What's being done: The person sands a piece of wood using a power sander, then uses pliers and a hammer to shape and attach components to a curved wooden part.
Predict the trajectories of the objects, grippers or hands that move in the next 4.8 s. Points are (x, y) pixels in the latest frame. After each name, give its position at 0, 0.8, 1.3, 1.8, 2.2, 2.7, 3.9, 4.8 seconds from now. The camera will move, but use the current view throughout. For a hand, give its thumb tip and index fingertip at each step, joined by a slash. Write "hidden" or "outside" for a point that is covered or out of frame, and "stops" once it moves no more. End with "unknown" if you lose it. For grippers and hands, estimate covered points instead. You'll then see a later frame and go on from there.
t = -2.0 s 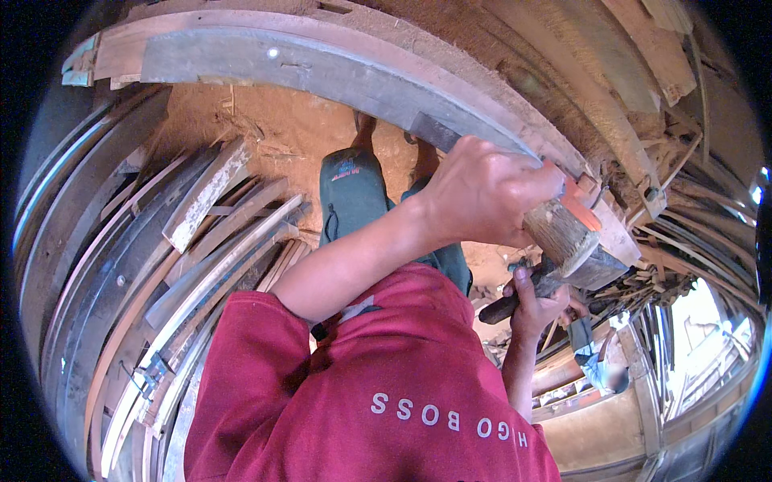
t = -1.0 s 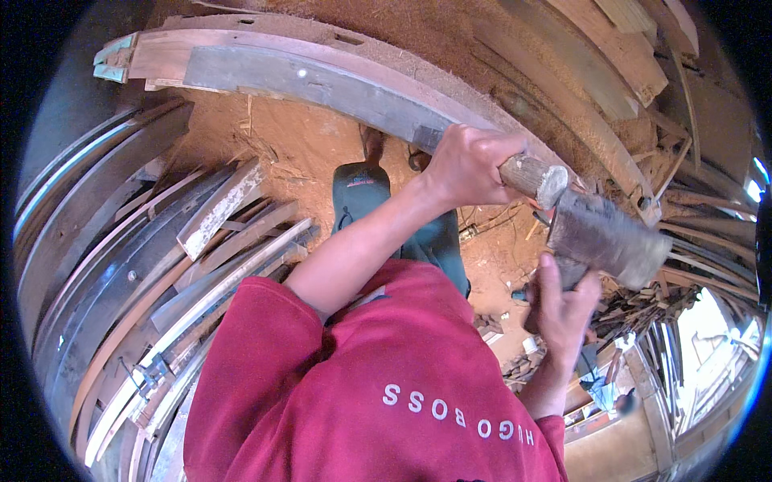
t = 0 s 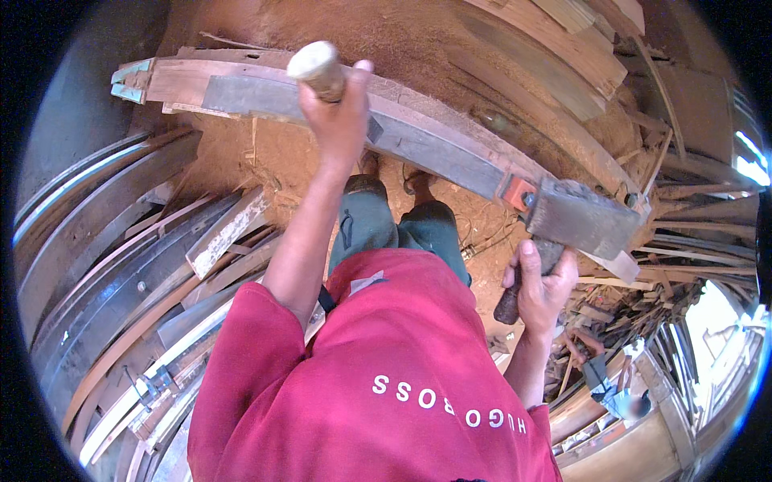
wooden-handled chisel: (341, 102) (357, 120) (365, 119) (365, 112) (349, 99) (377, 105) (456, 182) (455, 158)
block-headed wooden mallet: (564, 233) (502, 103) (409, 46) (273, 4) (456, 76) (485, 169) (523, 188) (555, 202)
left hand: (375, 70)/(357, 73) (371, 92)/(364, 96) (375, 92)/(369, 97) (379, 87)/(374, 81) (358, 69)/(351, 77) (392, 104)/(386, 100) (493, 214)/(489, 185) (504, 190)/(489, 153)
right hand: (527, 241)/(534, 241) (461, 145)/(479, 111) (339, 48)/outside (340, 91)/(356, 26) (440, 123)/(463, 105) (469, 185)/(485, 183) (491, 223)/(499, 210) (532, 211)/(534, 214)

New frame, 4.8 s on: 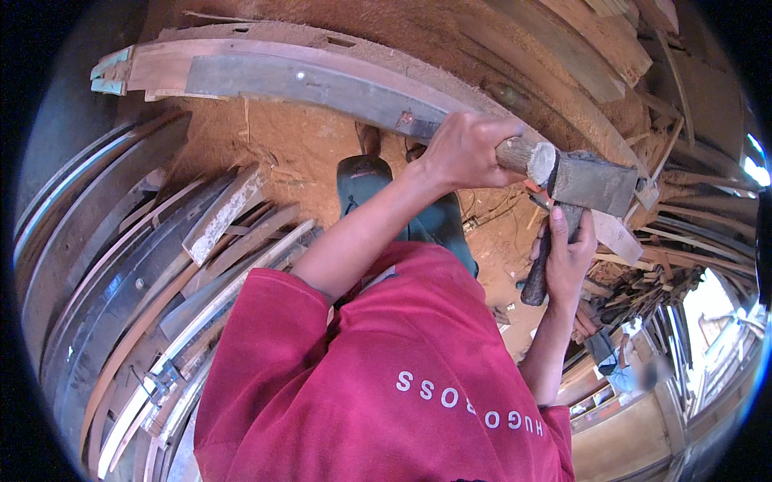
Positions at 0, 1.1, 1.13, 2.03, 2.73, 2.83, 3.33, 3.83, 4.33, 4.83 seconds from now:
wooden-handled chisel: (476, 143) (480, 135) (478, 134) (466, 119) (487, 124) (484, 130) (359, 124) (360, 134) (472, 179) (481, 142)
block-headed wooden mallet: (581, 199) (645, 245) (646, 247) (652, 183) (603, 207) (596, 212) (582, 216) (563, 226) (570, 231) (580, 233)
left hand: (529, 182)/(514, 140) (523, 157)/(514, 130) (522, 154)/(511, 127) (515, 132)/(500, 109) (529, 135)/(519, 117) (520, 138)/(517, 125) (397, 111)/(368, 93) (402, 117)/(378, 94) (496, 201)/(502, 182) (518, 164)/(520, 137)
right hand: (558, 207)/(557, 209) (623, 254)/(622, 247) (626, 256)/(625, 249) (599, 191)/(616, 189) (574, 220)/(575, 220) (570, 224)/(571, 226) (562, 226)/(560, 232) (543, 233)/(540, 240) (551, 238)/(548, 243) (564, 241)/(559, 247)

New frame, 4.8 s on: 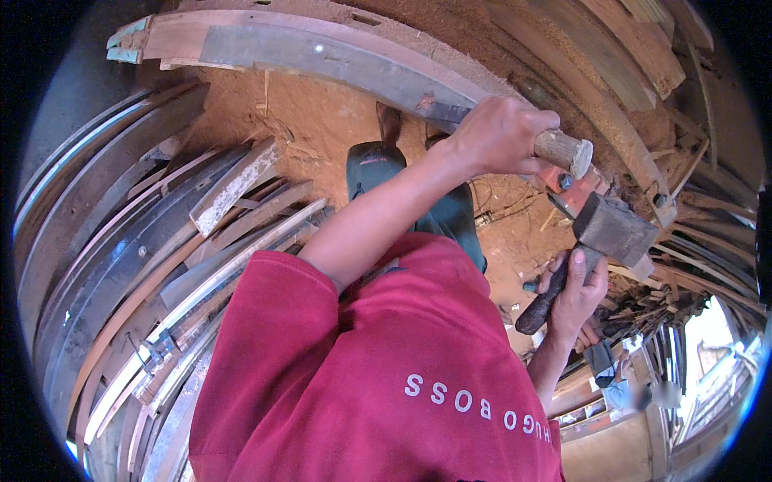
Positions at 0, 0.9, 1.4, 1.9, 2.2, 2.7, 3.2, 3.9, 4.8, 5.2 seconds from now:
wooden-handled chisel: (507, 134) (507, 121) (508, 114) (501, 128) (392, 108) (374, 106) (420, 121) (601, 228) (612, 233) (612, 233)
block-headed wooden mallet: (601, 243) (627, 195) (608, 226) (606, 247) (598, 251) (586, 256) (589, 278) (621, 237) stops
dark pincer pliers with orange bands: (598, 212) (598, 212) (598, 212) (598, 212) (598, 212) (598, 212) (598, 212) (598, 212) (606, 207) (528, 198)
left hand: (543, 161)/(548, 134) (551, 150)/(542, 122) (552, 133)/(543, 110) (535, 131)/(536, 125) (447, 102)/(420, 73) (419, 105)/(389, 73) (462, 126)/(452, 100) (591, 246)/(592, 254) (596, 228)/(612, 224) (527, 200)/(533, 191)
right hand: (583, 250)/(577, 256) (600, 210)/(608, 213) (578, 227)/(580, 226) (578, 246)/(575, 251) (574, 249)/(567, 255) (564, 253)/(557, 259) (571, 269)/(573, 269) (610, 233)/(614, 235) (590, 229)/(592, 224) (545, 244)/(548, 216)

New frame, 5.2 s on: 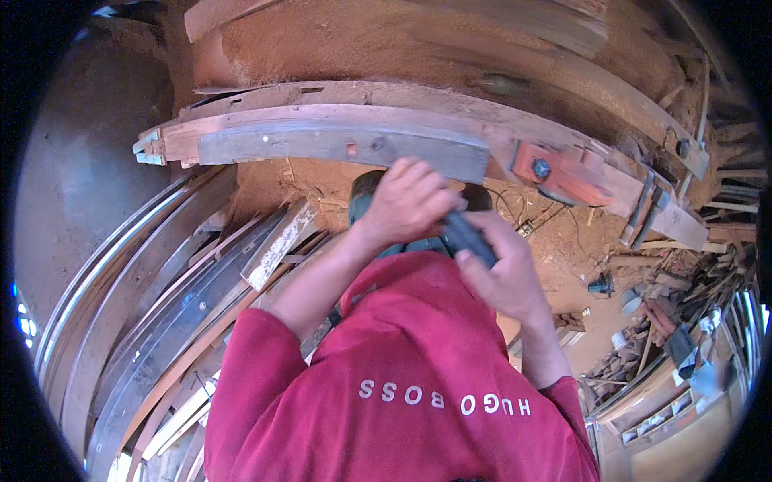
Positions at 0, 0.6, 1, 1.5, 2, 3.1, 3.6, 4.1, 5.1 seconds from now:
dark pincer pliers with orange bands: (437, 207) (350, 135) (369, 128) (378, 129) (367, 130) (386, 191) (561, 259) (532, 263) (479, 245)
left hand: (457, 208)/(455, 198) (365, 155)/(337, 153) (357, 142)/(332, 141) (357, 140)/(335, 140) (355, 139)/(337, 141) (408, 211)/(411, 189) (418, 169)/(383, 134) (339, 165)/(312, 135) (325, 172)/(314, 147)
right hand: (472, 249)/(470, 219) (299, 198)/(295, 156) (308, 173)/(310, 135) (281, 166)/(305, 150) (255, 162)/(285, 158) (408, 238)/(410, 194) (562, 285)/(567, 272) (541, 291)/(550, 283) (494, 280)/(502, 265)

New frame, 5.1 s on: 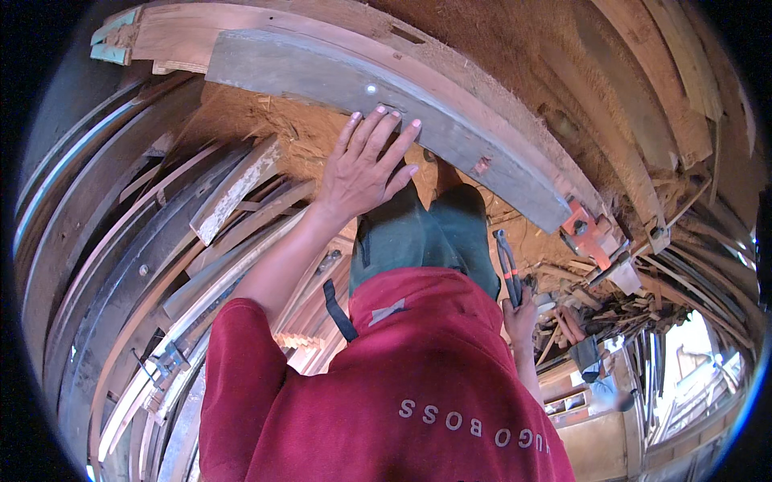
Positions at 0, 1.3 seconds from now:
dark pincer pliers with orange bands: (509, 270) (494, 258)
right hand: (509, 300)/(518, 289) (496, 291)/(504, 277)

